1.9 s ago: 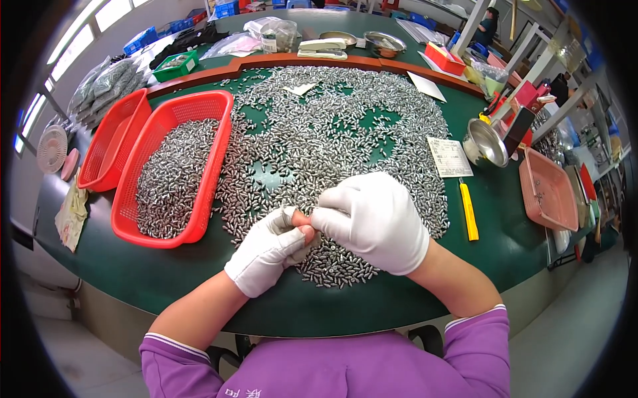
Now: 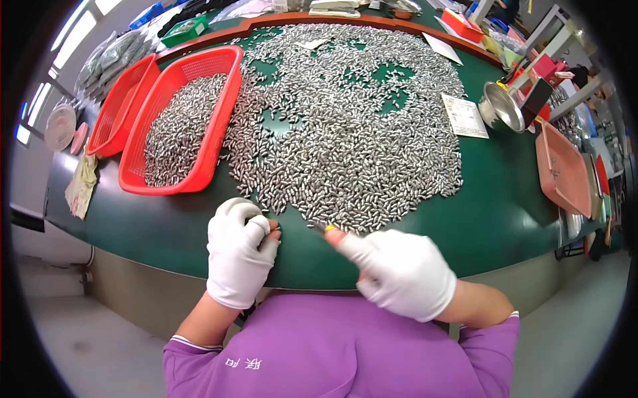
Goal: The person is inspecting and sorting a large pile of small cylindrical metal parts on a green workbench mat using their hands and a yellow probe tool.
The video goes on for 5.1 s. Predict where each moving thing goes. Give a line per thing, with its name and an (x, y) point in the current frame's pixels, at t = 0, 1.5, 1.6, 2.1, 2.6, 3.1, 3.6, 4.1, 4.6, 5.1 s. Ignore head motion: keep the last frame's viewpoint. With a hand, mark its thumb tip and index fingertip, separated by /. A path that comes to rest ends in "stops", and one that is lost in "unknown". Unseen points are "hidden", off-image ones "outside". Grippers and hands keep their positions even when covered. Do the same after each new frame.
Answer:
yellow utility knife: (330, 229) (290, 234) (290, 233) (484, 156) (486, 176) stops
left hand: (268, 233)/(264, 230) (272, 235)/(266, 232) (272, 234)/(267, 231) (262, 219)/(257, 214) (307, 156)/(314, 152) (312, 166)/(325, 157) (310, 163)/(324, 152) (313, 168)/(325, 151) (308, 167)/(319, 160) (313, 173)/(321, 167)
right hand: (373, 268)/(330, 231) (320, 267)/(299, 236) (321, 263)/(299, 232) (473, 171)/(479, 141) (385, 162)/(384, 148) (362, 153)/(366, 150) (373, 156)/(376, 153) (381, 156)/(383, 153) (389, 152)/(390, 144) (361, 149)/(361, 143)

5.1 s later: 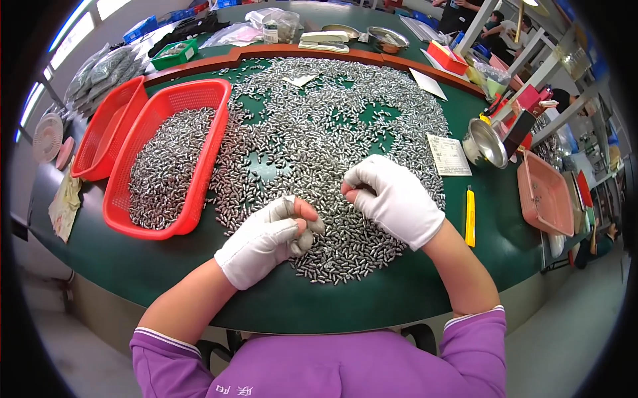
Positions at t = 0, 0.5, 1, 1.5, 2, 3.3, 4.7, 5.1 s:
left hand: (305, 224)/(312, 215) (316, 230)/(318, 225) (319, 232)/(319, 231) (313, 224)/(322, 227) (315, 223)/(317, 219) (314, 225)/(315, 221) (309, 222)/(317, 215) (317, 225)/(318, 220)
right hand: (352, 196)/(352, 190) (325, 231)/(322, 219) (324, 229)/(321, 219) (342, 208)/(344, 201) (328, 228)/(325, 215) (327, 220)/(324, 209) (335, 211)/(336, 204) (322, 234)/(321, 219)

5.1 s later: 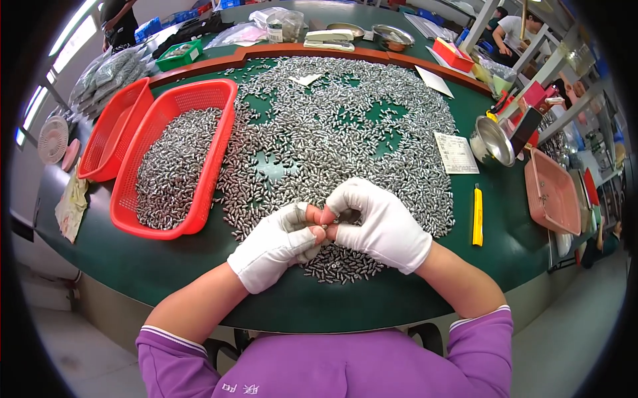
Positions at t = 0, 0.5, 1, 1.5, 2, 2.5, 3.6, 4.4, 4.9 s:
left hand: (323, 225)/(323, 220) (315, 220)/(316, 218) (307, 218)/(314, 211) (299, 217)/(309, 205) (321, 224)/(321, 217) (314, 221)/(314, 220) (310, 219)/(315, 225) (319, 227)/(321, 226) (317, 227)/(319, 225)
right hand: (327, 234)/(327, 219) (332, 226)/(328, 214) (342, 228)/(342, 221) (342, 223)/(338, 213) (324, 230)/(327, 219) (330, 220)/(331, 210) (362, 192)/(371, 171) (338, 218)/(337, 209) (339, 212)/(332, 197)

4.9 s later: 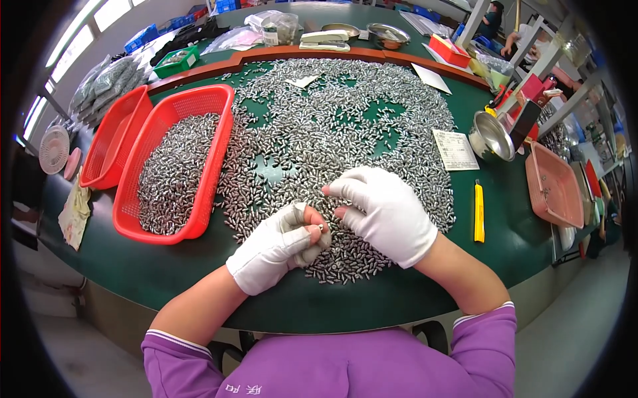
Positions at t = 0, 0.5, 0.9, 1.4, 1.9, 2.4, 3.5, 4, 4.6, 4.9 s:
right hand: (339, 213)/(332, 198) (350, 215)/(350, 202) (351, 211)/(354, 204) (349, 209)/(350, 202) (327, 233)/(325, 214) (347, 217)/(350, 209) (332, 223)/(334, 213) (335, 228)/(342, 218) (350, 219)/(352, 211) (356, 222)/(359, 213)

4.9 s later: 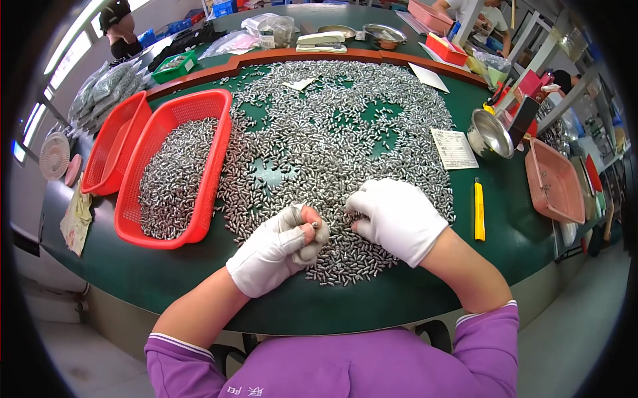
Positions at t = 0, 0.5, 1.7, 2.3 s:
right hand: (355, 223)/(358, 214) (360, 223)/(362, 218) (335, 228)/(335, 218) (344, 216)/(346, 206)

